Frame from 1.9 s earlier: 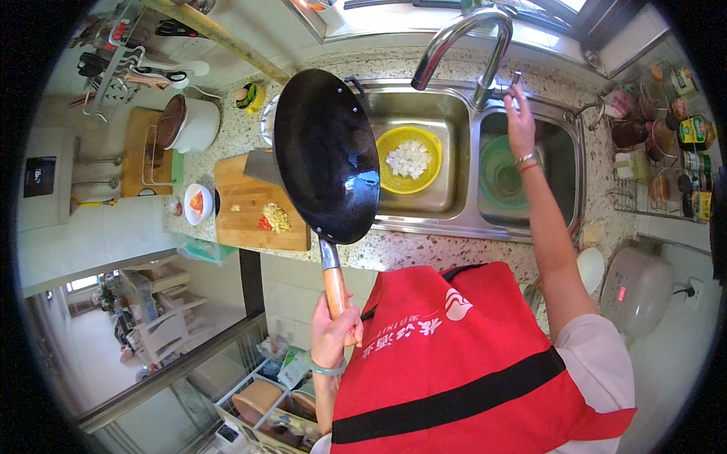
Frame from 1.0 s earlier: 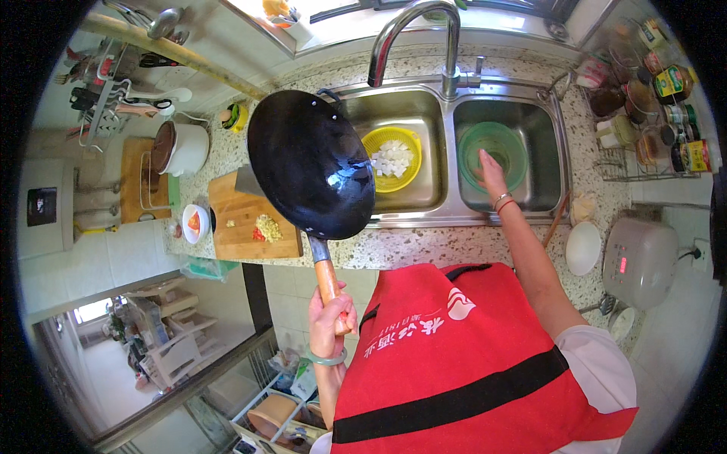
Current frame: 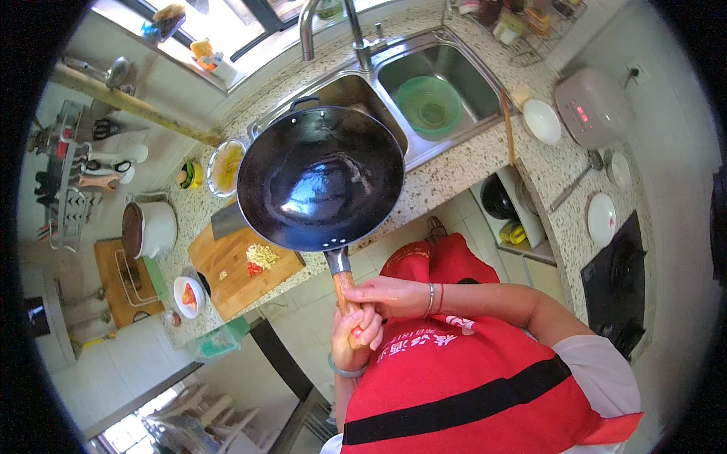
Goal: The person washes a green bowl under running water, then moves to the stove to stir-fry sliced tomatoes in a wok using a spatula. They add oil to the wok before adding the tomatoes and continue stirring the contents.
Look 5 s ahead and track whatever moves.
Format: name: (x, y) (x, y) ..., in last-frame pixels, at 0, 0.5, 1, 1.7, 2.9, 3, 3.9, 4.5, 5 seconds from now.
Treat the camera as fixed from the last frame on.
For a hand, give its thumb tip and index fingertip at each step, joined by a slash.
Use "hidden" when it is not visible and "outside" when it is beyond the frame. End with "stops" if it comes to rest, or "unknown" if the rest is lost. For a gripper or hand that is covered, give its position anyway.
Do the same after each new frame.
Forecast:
black wok with wooden handle: (320, 179) (498, 177) (643, 263) (651, 280) (650, 256) stops
green plastic bowl: (428, 108) (428, 108) (428, 108) (428, 108) (428, 108) (428, 108) (428, 108) (430, 97) (357, 130)
left hand: (357, 311)/(362, 307) (449, 333)/(452, 322) (593, 331)/(592, 329) (614, 327)/(611, 326) (574, 213)/(569, 215) (568, 227)/(562, 227) (419, 227)/(420, 224) (402, 169)/(398, 168) (351, 160)/(349, 153)
right hand: (351, 290)/(350, 316) (443, 313)/(423, 314) (595, 321)/(582, 316) (614, 319)/(606, 315) (572, 328)/(559, 315) (557, 321)/(542, 312) (453, 109)/(456, 111) (458, 110)/(459, 113) (410, 110)/(402, 125)

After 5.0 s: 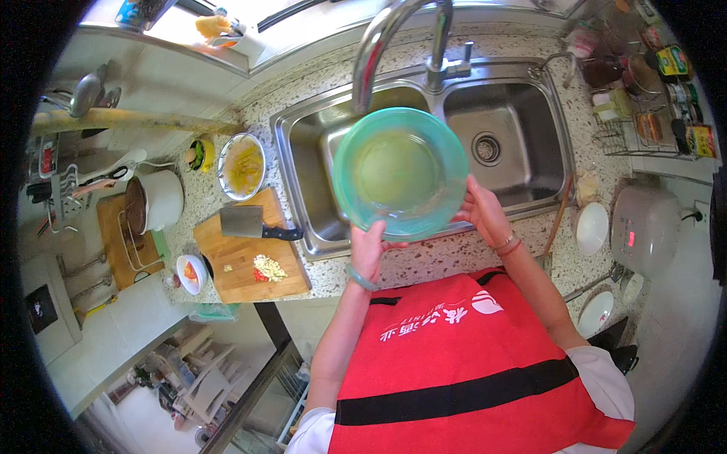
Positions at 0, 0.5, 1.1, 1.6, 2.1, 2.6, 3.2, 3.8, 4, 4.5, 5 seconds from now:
green plastic bowl: (401, 174) (307, 193) (324, 171) (352, 174) (344, 164) (385, 160) (369, 171) (354, 176) (332, 171) (377, 176) (362, 181)
yellow colander with white food pieces: (380, 165) (381, 166) (487, 137) (497, 149) (489, 145) stops
left hand: (384, 220)/(383, 203) (307, 239)/(302, 224) (325, 216)/(323, 203) (348, 217)/(344, 206) (342, 209)/(339, 196) (374, 201)/(369, 187) (358, 210)/(330, 188) (352, 214)/(314, 190) (337, 218)/(302, 188) (373, 213)/(343, 196) (369, 221)/(332, 200)
right hand: (470, 179)/(453, 182) (400, 178)/(401, 177) (516, 171)/(509, 168) (508, 173)/(508, 173) (463, 74)/(476, 65) (475, 57)/(478, 60) (374, 218)/(369, 214) (373, 227)/(363, 215) (393, 185)/(392, 170) (358, 165)/(362, 150) (375, 189)/(374, 171)

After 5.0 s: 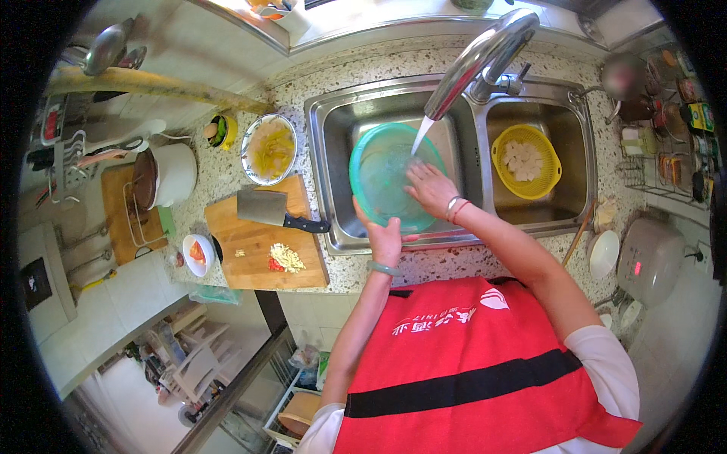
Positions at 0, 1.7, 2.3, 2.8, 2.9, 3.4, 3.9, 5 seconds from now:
green plastic bowl: (398, 179) (411, 173) (355, 157) (336, 157) (336, 165) (385, 156) (418, 164) (422, 168)
left hand: (401, 221)/(363, 195) (401, 213)/(365, 189) (357, 204)/(321, 182) (339, 211)/(295, 195) (342, 215)/(298, 197) (373, 200)/(352, 185) (399, 202)/(397, 188) (403, 202)/(401, 194)
right hand: (407, 189)/(408, 171) (380, 173)/(376, 158) (445, 165)/(446, 164) (529, 70)/(532, 67) (527, 66)/(529, 62) (517, 75)/(519, 75) (525, 65)/(520, 76) (531, 62)/(527, 63)

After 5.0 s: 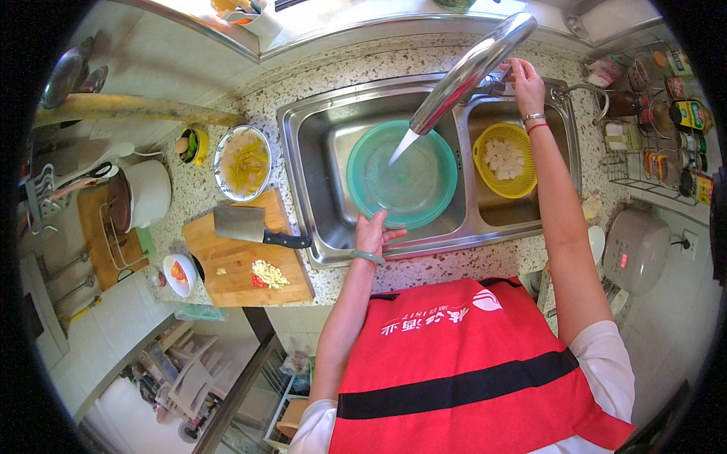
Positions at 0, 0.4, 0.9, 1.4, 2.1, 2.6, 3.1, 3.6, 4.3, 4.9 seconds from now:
right hand: (513, 59)/(508, 60) (512, 62)/(507, 60) (513, 62)/(508, 61) (513, 63)/(509, 62) (517, 63)/(509, 62) (517, 64)/(509, 63) (517, 64)/(510, 62) (512, 70)/(512, 64) (515, 88)/(521, 81) (521, 67)/(521, 66)

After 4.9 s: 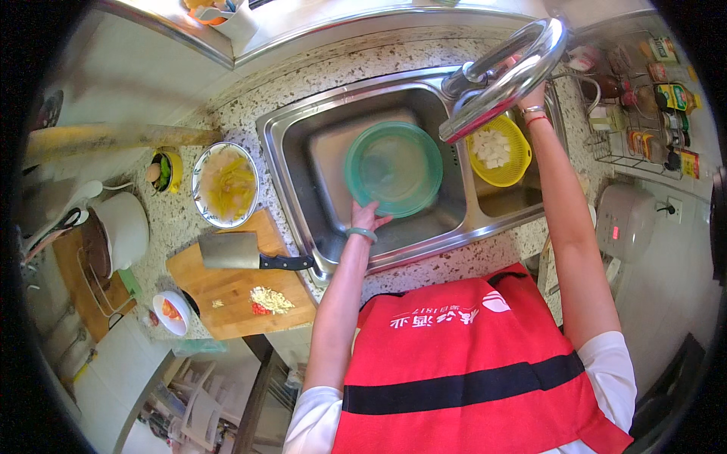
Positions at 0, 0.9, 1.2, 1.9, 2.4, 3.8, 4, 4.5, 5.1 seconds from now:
slotted metal spatula: hidden hidden (576, 271) (576, 271) (576, 271) (585, 299) (585, 334) (590, 386) (576, 368)
left hand: (377, 201)/(368, 190) (373, 202)/(365, 196) (369, 198)/(361, 194) (462, 282)/(466, 272) (471, 350)/(472, 340) (562, 315)/(555, 316) (551, 356)/(549, 353) (552, 391)/(564, 378) (557, 377)/(555, 374)
right hand: (509, 58)/(507, 57) (493, 145)/(486, 139) (465, 240)/(462, 228) (472, 309)/(469, 294) (455, 332)/(452, 318) (525, 367)/(523, 358) (546, 377)/(548, 364) (562, 398)/(562, 394) (563, 379)/(558, 378)

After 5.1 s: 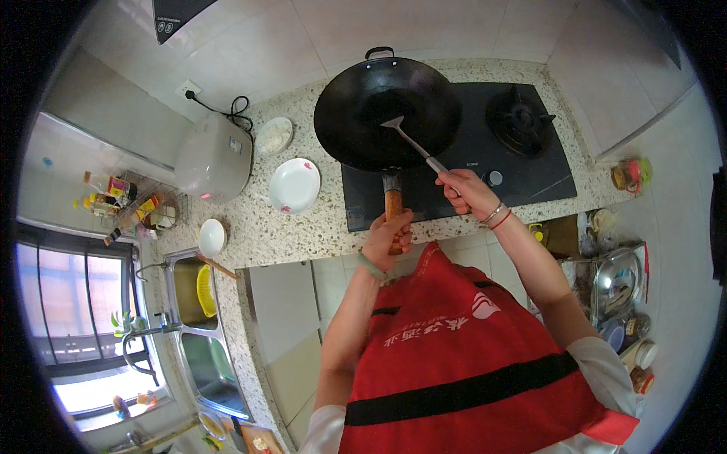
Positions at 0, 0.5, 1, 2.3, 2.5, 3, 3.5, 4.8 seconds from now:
slotted metal spatula: (418, 148) (416, 155) (419, 158) (419, 158) (419, 158) (419, 158) (419, 158) (430, 175)
round stove knob: (464, 183) (464, 183) (468, 182) (469, 182) (469, 182) (468, 181) (468, 180) (445, 209)
left hand: (408, 212)/(407, 214) (401, 208)/(410, 209) (387, 230)/(405, 225) (383, 214)/(408, 213) (384, 214)/(407, 214) (386, 214)/(411, 215) (377, 227)/(404, 228) (408, 312)/(421, 324)
right hand: (443, 174)/(442, 185) (445, 176)/(438, 192) (459, 176)/(474, 182) (458, 187)/(467, 176) (458, 187)/(466, 175) unknown

